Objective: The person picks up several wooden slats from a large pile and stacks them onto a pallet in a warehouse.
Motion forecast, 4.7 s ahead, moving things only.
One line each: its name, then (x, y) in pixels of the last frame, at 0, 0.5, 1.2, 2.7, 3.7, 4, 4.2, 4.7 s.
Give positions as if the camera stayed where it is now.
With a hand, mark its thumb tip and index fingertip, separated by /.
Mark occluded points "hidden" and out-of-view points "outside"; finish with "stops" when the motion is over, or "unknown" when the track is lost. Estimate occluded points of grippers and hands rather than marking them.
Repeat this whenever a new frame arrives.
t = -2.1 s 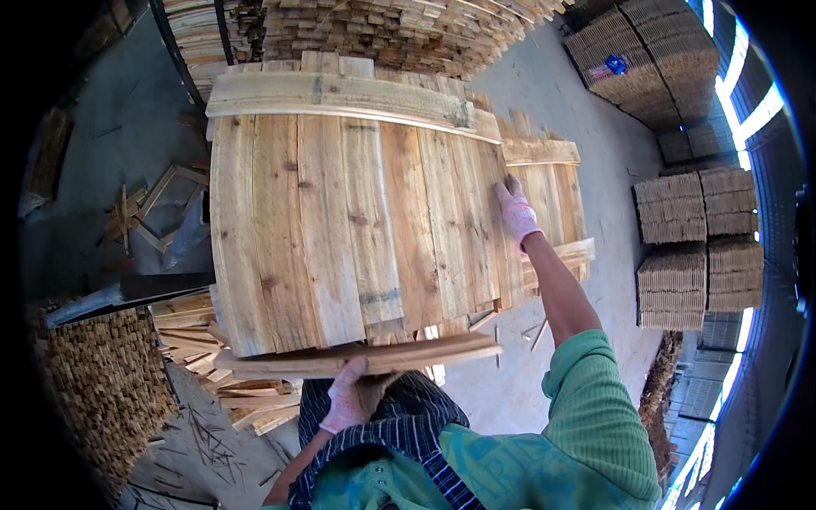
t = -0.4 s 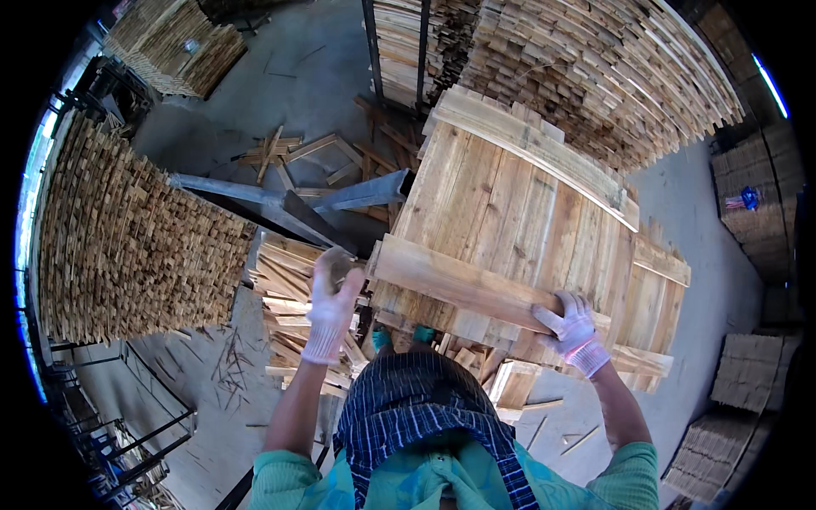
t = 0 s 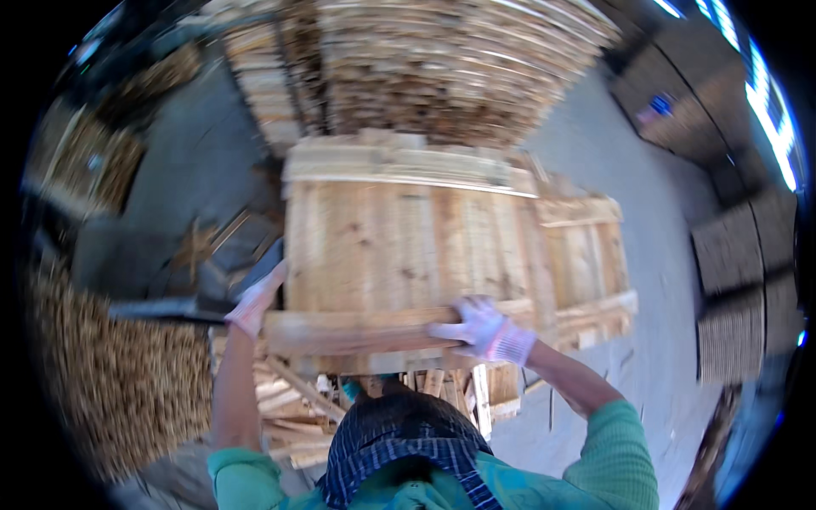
wide reddish wooden slat: (398, 330) (412, 336) (412, 336) (392, 330) (377, 328) (377, 328) hidden hidden
left hand: (283, 266)/(285, 271) (287, 271)/(292, 282) (291, 281)/(292, 288) (300, 336)/(278, 320) (334, 346)/(303, 331) (336, 345)/(309, 326) (311, 368)/(304, 353) (335, 400)/(319, 407)
right hand: (457, 351)/(432, 329) (532, 252)/(536, 240) (532, 241)/(541, 242) (492, 191)/(475, 147) (321, 220)/(310, 204) (223, 297)/(208, 286) (250, 396)/(241, 389) (299, 359)/(295, 352)

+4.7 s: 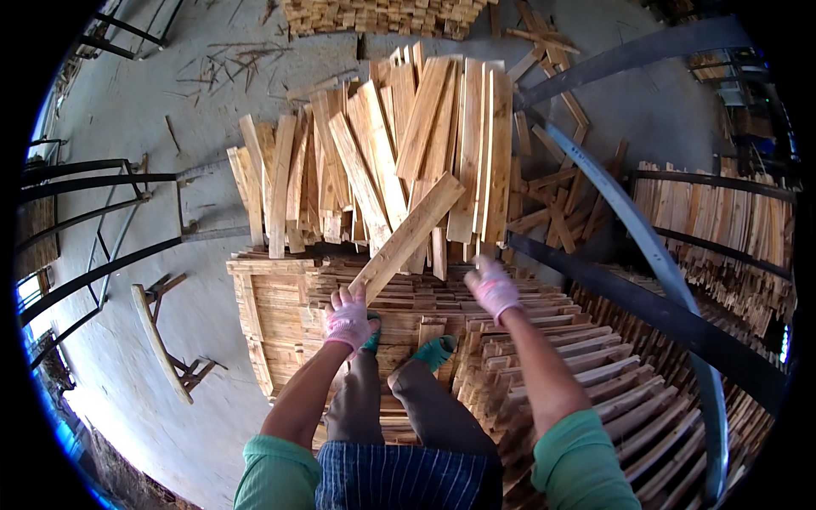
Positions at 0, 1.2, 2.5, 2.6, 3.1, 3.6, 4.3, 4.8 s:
bundle of wooden slats: (456, 156) (455, 166) (439, 182) (439, 189) (435, 251) (488, 410) hidden hidden
left hand: (376, 322)/(356, 283) (427, 187)/(385, 174) (422, 205)/(407, 216) (413, 218)/(410, 233) (439, 258)/(397, 249) (416, 409)/(342, 346) unknown
right hand: (467, 274)/(475, 257) (470, 206)/(496, 205) (467, 209)/(467, 213) (470, 223)/(460, 227) (484, 286)/(459, 291) (459, 398)/(439, 384) unknown

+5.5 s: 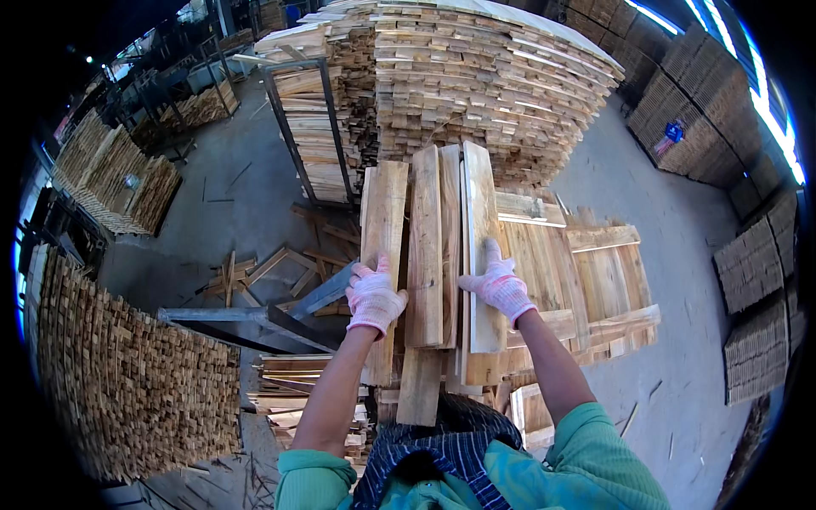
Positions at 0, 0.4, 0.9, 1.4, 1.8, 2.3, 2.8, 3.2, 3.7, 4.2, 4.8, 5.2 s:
bundle of wooden slats: (433, 261) (448, 265) (452, 268) (451, 278) (457, 277) (453, 272) (427, 271) (425, 272) (414, 270) (450, 279) (439, 272) (444, 273)
left hand: (401, 296)/(377, 252) (400, 285)/(380, 248) (442, 265)/(410, 222) (451, 327)/(436, 279) (456, 305)/(433, 256) (414, 254)/(380, 227) (374, 268)/(358, 260) (377, 266)/(362, 258) (379, 243)/(361, 231) (381, 266)/(362, 245) (393, 297)/(358, 268) (404, 300)/(365, 266)
right hand: (463, 283)/(497, 242) (526, 295)/(548, 264) (470, 257)/(487, 248) (479, 264)/(511, 233) (485, 265)/(512, 234) (486, 261)/(517, 233) (437, 238)/(470, 208) (406, 247)/(433, 214) (477, 256)/(504, 239) (532, 260)/(556, 241) (504, 262)/(524, 247) (510, 261)/(530, 244)

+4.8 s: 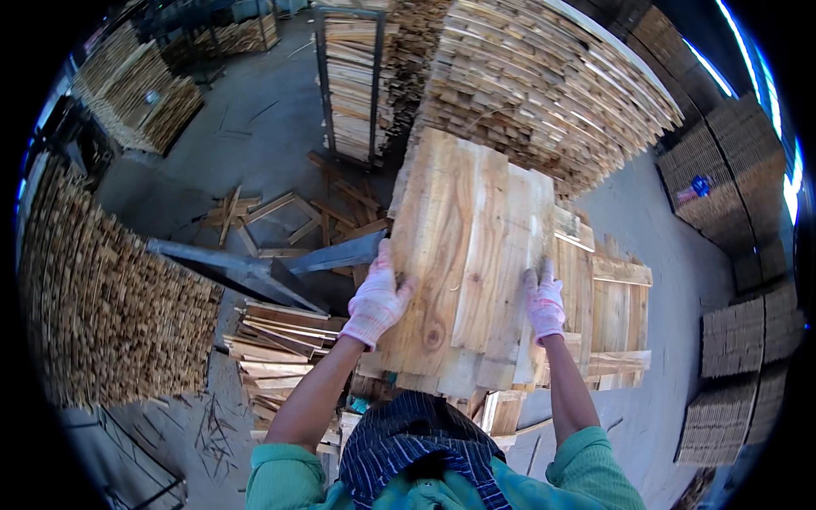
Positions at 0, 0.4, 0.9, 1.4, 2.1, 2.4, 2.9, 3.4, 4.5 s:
bundle of wooden slats: (465, 265) (470, 267) (448, 262) (448, 262) hidden hidden hidden hidden hidden
left hand: (414, 281)/(383, 241) (426, 288)/(391, 241) (397, 295)/(366, 258) (324, 409)/(319, 406) (337, 355)/(339, 359) (339, 347)/(338, 355) (331, 342)/(333, 353) (322, 352)/(323, 353) (324, 337)/(318, 352)
right hand: (533, 272)/(554, 261) (538, 272)/(560, 259) (531, 265)/(544, 237) (330, 385)/(332, 380) (315, 314)/(310, 302) (312, 311)/(311, 295) (320, 322)/(325, 308) (326, 311)/(334, 313) (325, 342)/(328, 329)

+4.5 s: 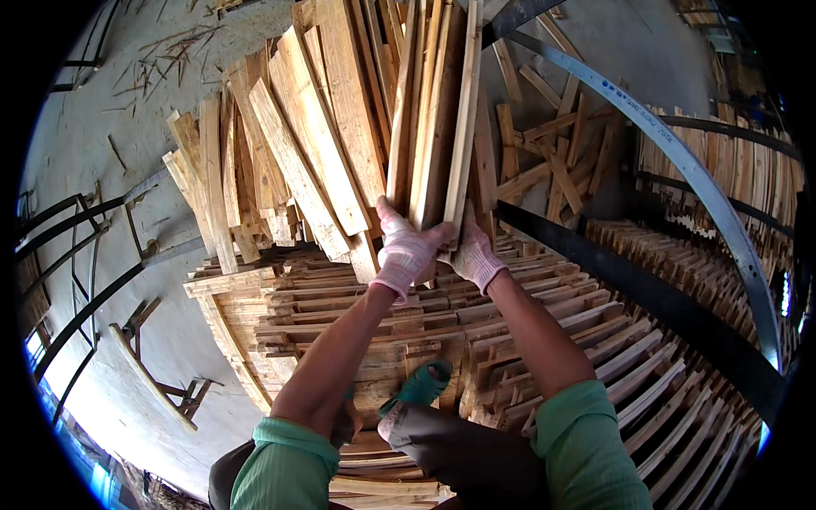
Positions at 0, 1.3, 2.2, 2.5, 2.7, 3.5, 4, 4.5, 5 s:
bundle of wooden slats: (436, 121) (403, 131) (367, 139) (353, 208) (379, 227) outside outside hidden hidden
left hand: (450, 225)/(393, 206) (375, 210)/(343, 188) (362, 220)/(309, 200) (361, 325)/(298, 294) (394, 342)/(309, 304) (355, 411)/(395, 395) (279, 496)/(338, 472) unknown
right hand: (438, 228)/(454, 209) (458, 236)/(443, 240) (418, 203)/(418, 203) (422, 266)/(418, 264) (452, 224)/(441, 234) (500, 310)/(445, 306) (467, 445)/(420, 406) unknown

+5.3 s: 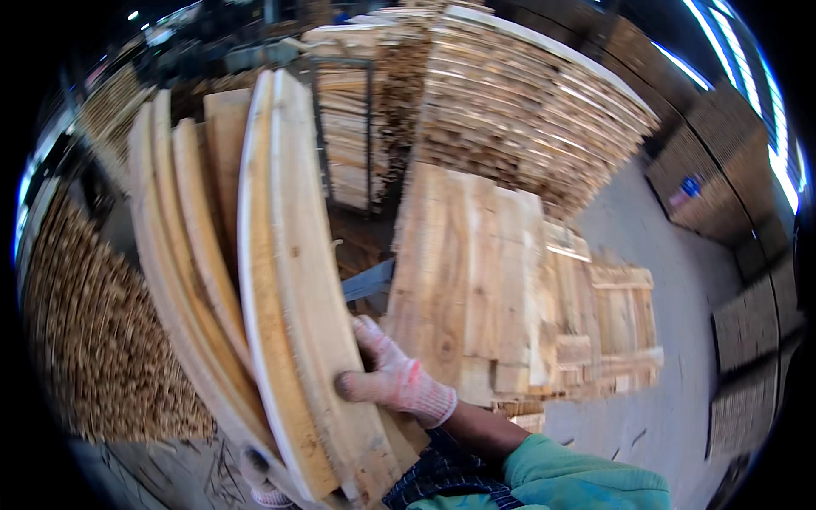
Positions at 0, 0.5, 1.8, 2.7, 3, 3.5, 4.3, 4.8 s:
bundle of wooden slats: (261, 293) (573, 301) (516, 274) (482, 267) (481, 267) (473, 262) (483, 277) (499, 290)
left hand: (243, 452)/(256, 423) (533, 359)/(522, 346) (517, 306)/(483, 296) (456, 332)/(424, 292) (449, 330)/(417, 286) (442, 332)/(414, 289) (472, 304)/(430, 286) (439, 297)/(416, 278)
right hand: (334, 389)/(327, 313) (614, 351)/(600, 335) (606, 326)/(619, 315) (561, 294)/(569, 287) (550, 291)/(551, 278) (584, 314)/(602, 295) (472, 263)/(505, 249) (551, 290)/(556, 268)

